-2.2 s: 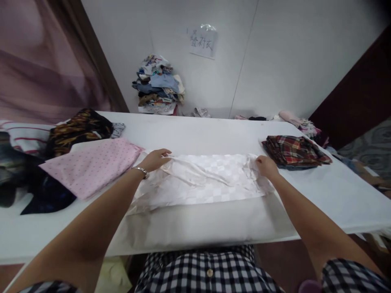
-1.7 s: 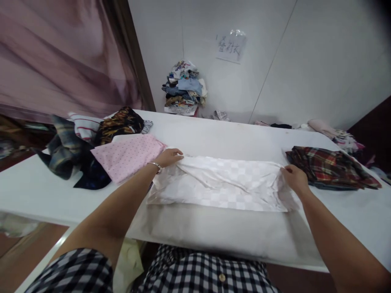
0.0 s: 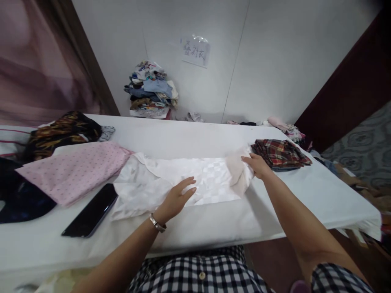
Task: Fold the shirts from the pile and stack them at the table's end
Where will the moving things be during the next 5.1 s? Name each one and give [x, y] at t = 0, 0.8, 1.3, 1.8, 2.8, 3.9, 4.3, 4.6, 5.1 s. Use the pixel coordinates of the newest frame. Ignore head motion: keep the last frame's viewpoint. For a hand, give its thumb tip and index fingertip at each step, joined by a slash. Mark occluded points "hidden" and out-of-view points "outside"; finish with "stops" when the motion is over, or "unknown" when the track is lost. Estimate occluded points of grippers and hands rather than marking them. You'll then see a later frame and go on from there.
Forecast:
white satin shirt: [183, 183] [173, 183] [217, 179] [207, 178] [217, 182] [211, 178] [216, 179] [205, 181] [193, 180]
left hand: [195, 188]/[197, 182] [187, 188]/[186, 179] [198, 199]/[199, 188] [206, 181]/[207, 174] [246, 155]/[245, 156] [236, 188]/[235, 180] [203, 186]/[205, 184] [184, 185]/[187, 185] [180, 192]/[184, 192]
right hand: [239, 158]/[240, 157] [215, 172]/[218, 175] [249, 167]/[254, 167] [239, 168]/[240, 158] [255, 176]/[256, 167] [256, 174]/[256, 178] [253, 171]/[255, 173] [235, 163]/[236, 157] [202, 176]/[202, 169]

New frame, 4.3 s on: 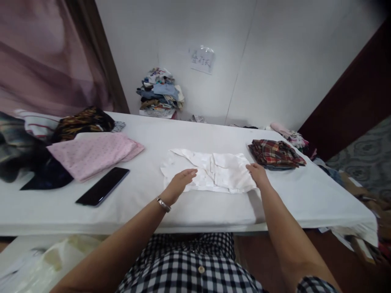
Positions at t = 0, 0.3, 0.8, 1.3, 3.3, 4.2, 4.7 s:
white satin shirt: [211, 172] [200, 171] [189, 169] [196, 172] [189, 181] stops
left hand: [196, 172]/[199, 172] [179, 170]/[183, 171] [175, 175]/[179, 177] [176, 186]/[180, 190] unknown
right hand: [246, 166]/[248, 168] [227, 156]/[230, 152] [198, 168]/[199, 162] [216, 163]/[223, 157] [200, 170]/[205, 157] [208, 166]/[208, 169] [205, 171]/[209, 175]

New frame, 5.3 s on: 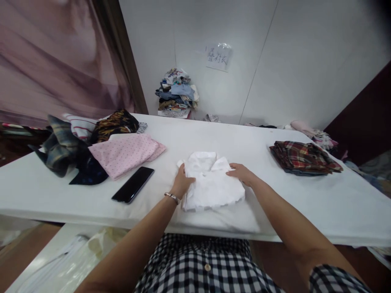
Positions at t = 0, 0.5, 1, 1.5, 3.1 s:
white satin shirt: [211, 182] [208, 168] [211, 182] [213, 181] [217, 177]
left hand: [196, 177]/[186, 161] [191, 179]/[178, 156] [185, 178]/[177, 169] [194, 172]/[196, 173] [206, 189]/[214, 180]
right hand: [225, 172]/[225, 169] [232, 175]/[230, 172] [238, 174]/[233, 173] [231, 172]/[229, 165] [229, 191]/[223, 192]

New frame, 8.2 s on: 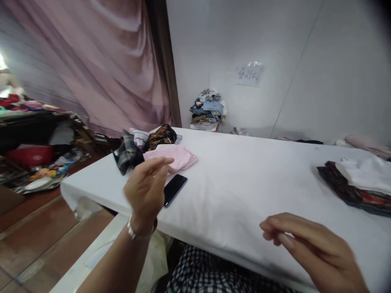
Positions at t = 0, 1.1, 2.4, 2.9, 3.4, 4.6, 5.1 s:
pink polka-dot shirt: [174, 156] [269, 200] [257, 195] [255, 195] hidden [242, 177] [242, 177]
right hand: [285, 247]/[273, 230] [275, 201]/[264, 191] [297, 201]/[297, 192] [307, 195]/[299, 193] unknown

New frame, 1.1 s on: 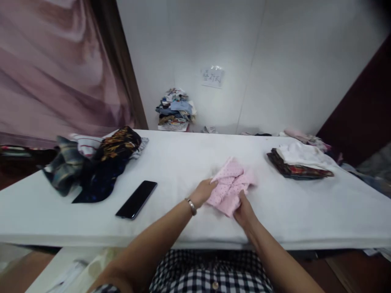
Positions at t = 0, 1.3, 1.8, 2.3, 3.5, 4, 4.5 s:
pink polka-dot shirt: [231, 186] [223, 185] [222, 185] hidden [210, 172] [210, 172] [213, 173]
left hand: [219, 180]/[221, 184] [208, 181]/[207, 183] [183, 179]/[172, 175] unknown
right hand: [237, 187]/[230, 181] [254, 183]/[254, 176] [260, 177]/[256, 177] unknown

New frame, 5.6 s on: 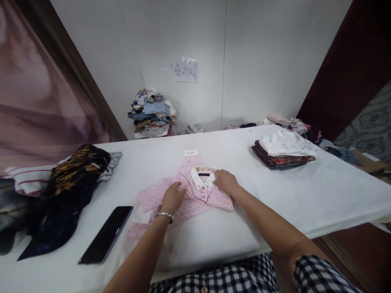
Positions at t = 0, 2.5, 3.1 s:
pink polka-dot shirt: [188, 195] [208, 180] [202, 180]
left hand: [184, 188]/[181, 183] [200, 166]/[198, 167] [173, 194]/[171, 196]
right hand: [215, 181]/[215, 178] [251, 185]/[245, 182] [251, 185]/[246, 183]

